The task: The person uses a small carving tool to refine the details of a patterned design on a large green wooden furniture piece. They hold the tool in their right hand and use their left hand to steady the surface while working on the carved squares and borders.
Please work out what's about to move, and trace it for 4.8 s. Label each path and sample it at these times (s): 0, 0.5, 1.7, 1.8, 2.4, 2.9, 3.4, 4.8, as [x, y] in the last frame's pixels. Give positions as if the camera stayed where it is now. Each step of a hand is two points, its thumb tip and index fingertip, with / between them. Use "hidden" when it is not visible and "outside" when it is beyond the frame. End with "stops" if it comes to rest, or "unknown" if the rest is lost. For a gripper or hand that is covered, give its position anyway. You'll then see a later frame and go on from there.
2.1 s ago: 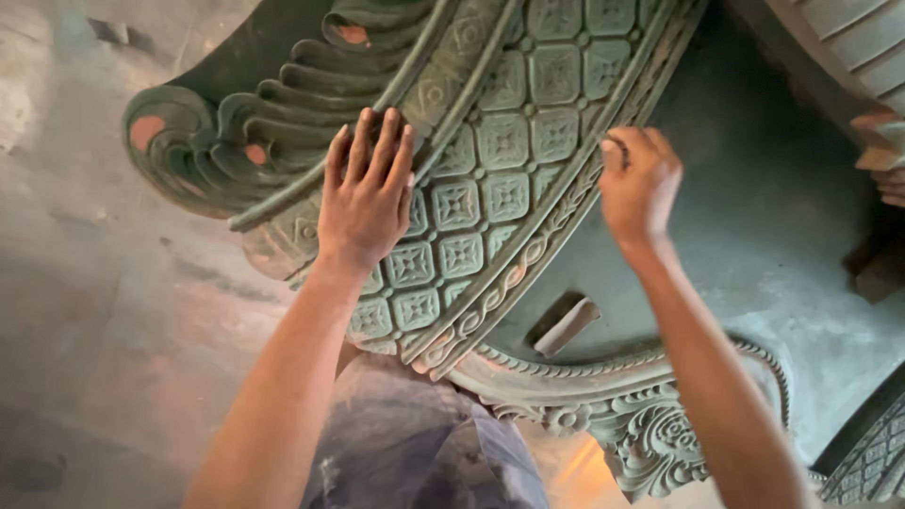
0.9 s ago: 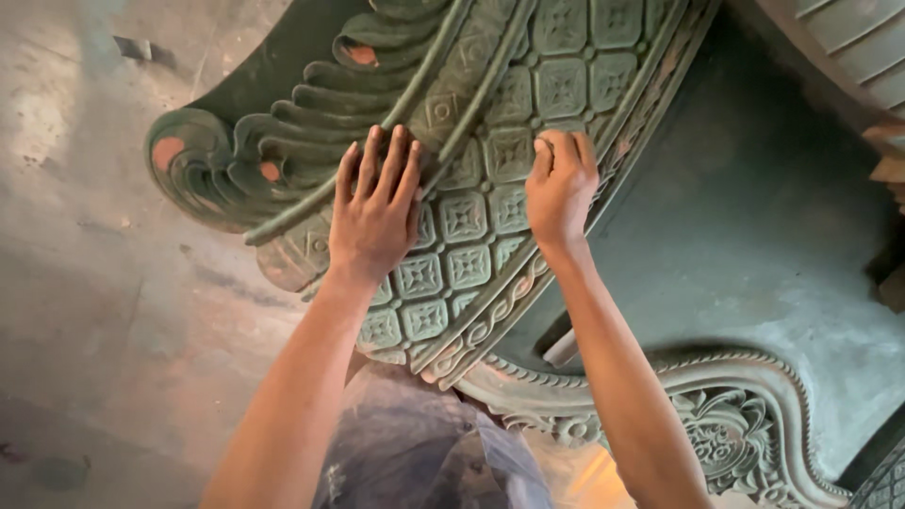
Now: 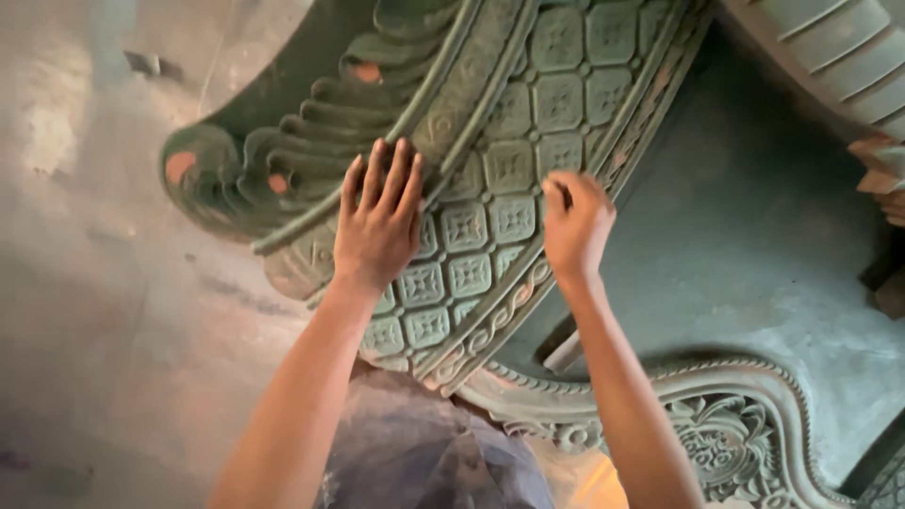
small thin gray-green detailing tool: [563, 197] [532, 253] hidden hidden [517, 245] [503, 217] [499, 212] hidden
left hand: [418, 197]/[416, 153] [415, 206]/[415, 157] [423, 196]/[413, 141] [423, 195]/[413, 141] [431, 192]/[424, 141] [426, 190]/[419, 139] stops
right hand: [549, 185]/[553, 180] [522, 240]/[530, 231] [498, 224]/[497, 212] [497, 220]/[495, 203] [510, 222]/[513, 219] [496, 222]/[510, 215] [494, 221]/[506, 213] [504, 275]/[499, 259]

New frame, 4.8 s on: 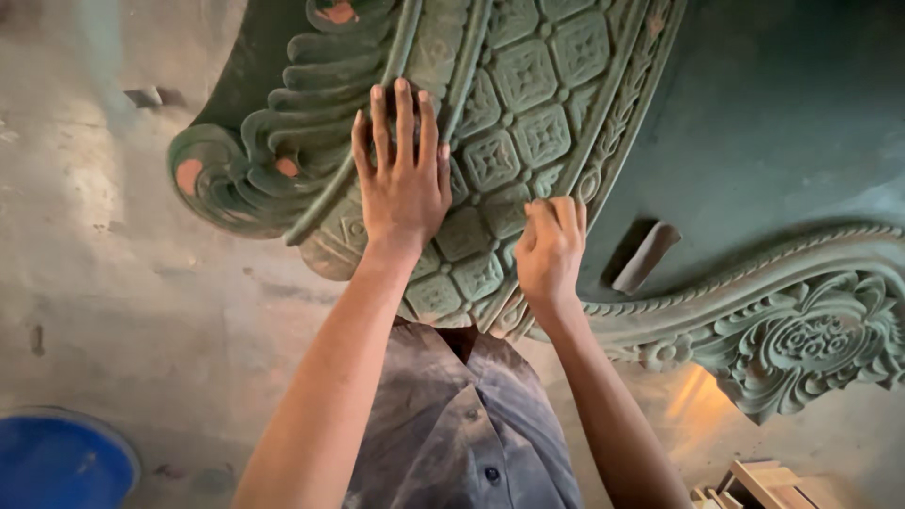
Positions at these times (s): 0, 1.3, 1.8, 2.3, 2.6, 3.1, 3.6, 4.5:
small thin gray-green detailing tool: hidden hidden hidden [526, 236] [499, 205] [452, 150] [456, 191] hidden
left hand: [440, 146]/[421, 93] [434, 131]/[414, 82] [434, 128]/[415, 78] [435, 125]/[415, 72] stops
right hand: [540, 224]/[532, 209] [488, 228]/[481, 209] [488, 228]/[483, 221] [511, 232]/[510, 228] [487, 225]/[483, 223] [465, 171]/[460, 146] [472, 178]/[468, 147] [482, 191]/[476, 174]

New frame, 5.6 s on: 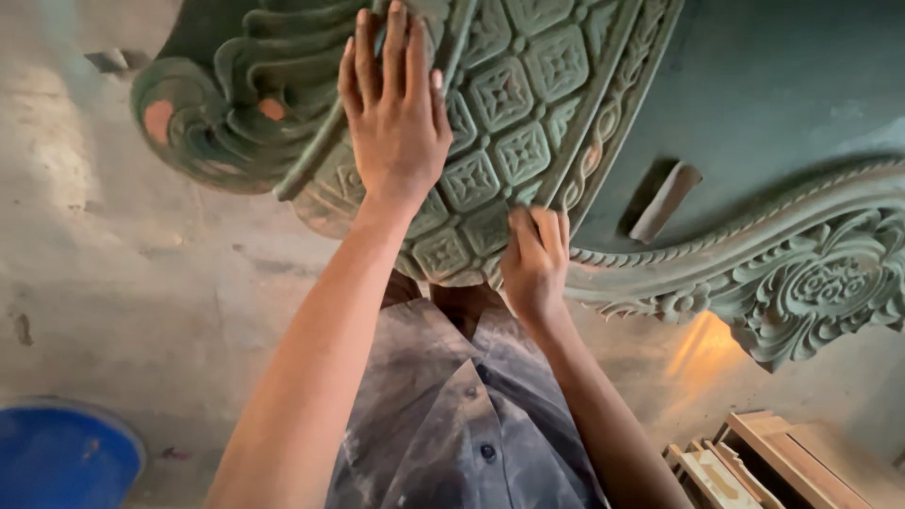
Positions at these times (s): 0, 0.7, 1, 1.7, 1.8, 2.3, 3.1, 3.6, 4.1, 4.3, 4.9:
left hand: [433, 69]/[413, 18] [430, 120]/[413, 65] [441, 132]/[423, 81] [438, 143]/[418, 90] [437, 140]/[418, 89] [420, 129]/[402, 84] [413, 118]/[391, 72] [415, 118]/[390, 71] [419, 119]/[392, 68] [420, 115]/[390, 63] [415, 111]/[385, 60]
right hand: [519, 232]/[514, 218] [488, 232]/[487, 224] [484, 232]/[477, 217] [479, 226]/[478, 219] [493, 254]/[492, 253] [471, 197]/[463, 170] [468, 191]/[462, 170] [456, 158]/[453, 147] [506, 126]/[479, 110] [499, 133]/[469, 114] [486, 138]/[453, 118]

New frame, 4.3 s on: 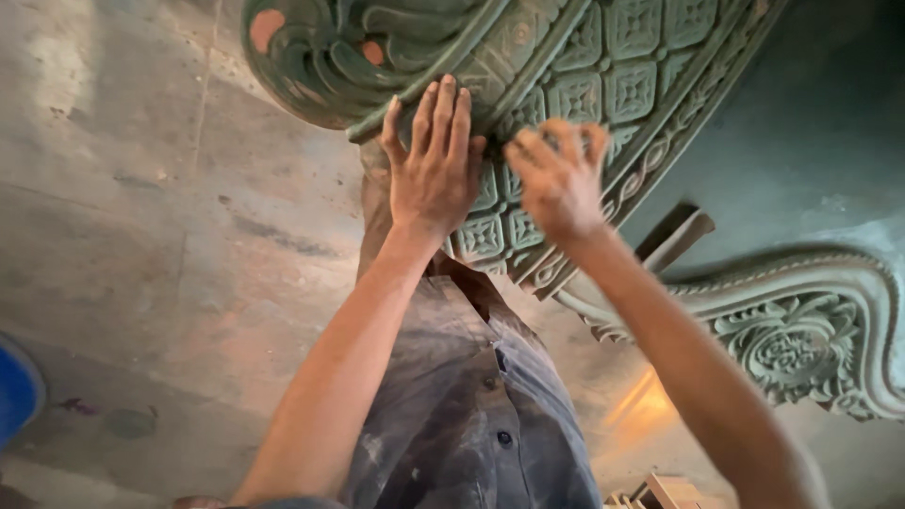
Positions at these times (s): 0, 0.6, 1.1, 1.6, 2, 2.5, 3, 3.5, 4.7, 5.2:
small thin gray-green detailing tool: [542, 146] [541, 145] [534, 139] [569, 134] [598, 129] [584, 135] [602, 127] [609, 107] hidden hidden
left hand: [476, 140]/[461, 91] [472, 135]/[457, 88] [472, 141]/[457, 94] [476, 137]/[457, 87] [475, 140]/[453, 90] [476, 142]/[454, 91] [476, 142]/[454, 89] [475, 142]/[454, 94] [510, 156]/[499, 106] [525, 153]/[541, 127]
right hand: [540, 168]/[517, 147] [528, 170]/[503, 147] [542, 162]/[536, 143] [573, 152]/[557, 141] [580, 158]/[565, 132] [577, 161]/[559, 145] [579, 157]/[566, 139] [610, 124]/[597, 101] [625, 99]/[622, 78] [587, 163]/[595, 131]

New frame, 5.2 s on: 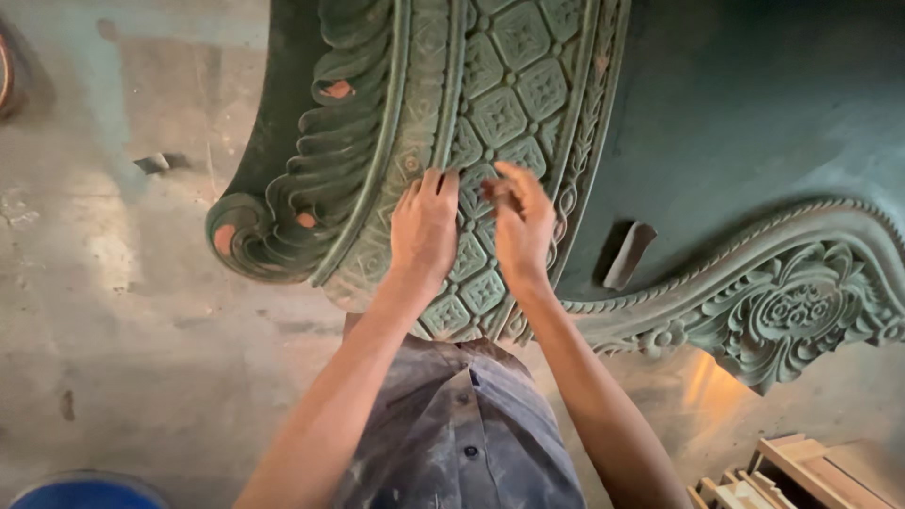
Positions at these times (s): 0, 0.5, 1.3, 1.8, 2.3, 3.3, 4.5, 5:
small thin gray-green detailing tool: hidden hidden hidden [469, 192] [451, 138] hidden hidden hidden
left hand: [445, 200]/[452, 176] [445, 211]/[450, 197] [452, 189]/[449, 186] [454, 158]/[442, 163] [448, 148]/[434, 149] [484, 139]/[500, 124] [483, 164]/[498, 156] [522, 179]/[533, 166]
right hand: [503, 194]/[501, 167] [520, 194]/[535, 173] [519, 187]/[537, 165] [526, 177]/[553, 157] [525, 169]/[557, 151] [531, 167]/[556, 147] [550, 169]/[570, 150] [558, 166]/[578, 148]

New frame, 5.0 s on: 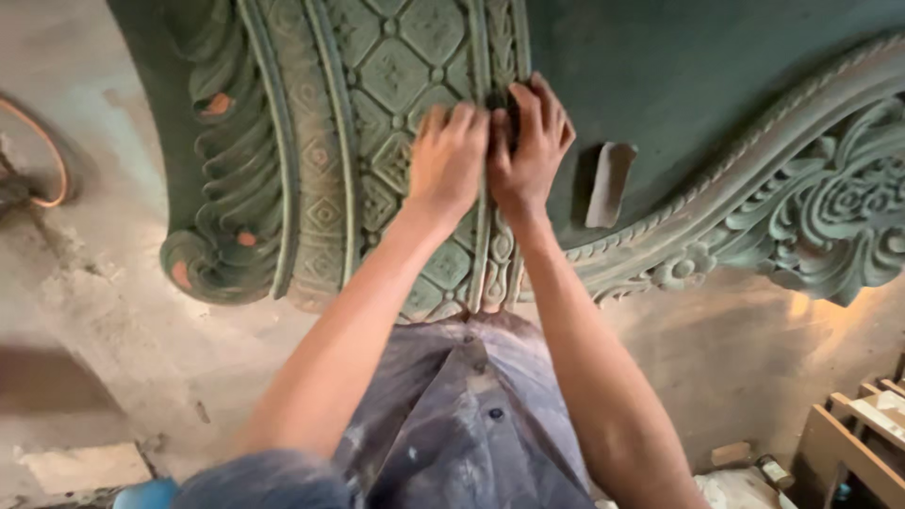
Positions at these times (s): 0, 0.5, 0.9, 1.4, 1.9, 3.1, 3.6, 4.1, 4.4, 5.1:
left hand: [471, 141]/[477, 122] [450, 133]/[441, 137] [419, 126]/[409, 130] [393, 100]/[385, 112] [395, 97]/[382, 99] [371, 216]/[376, 206] [381, 196]/[387, 172] [373, 162]/[380, 149] [342, 138]/[332, 136] [330, 218]/[337, 203]
right hand: [502, 113]/[517, 83] [509, 108]/[514, 85] [550, 97]/[578, 72] [536, 94]/[574, 64] [535, 97]/[572, 67] [538, 84]/[577, 59] [414, 241]/[372, 141] outside outside [462, 183]/[483, 161]

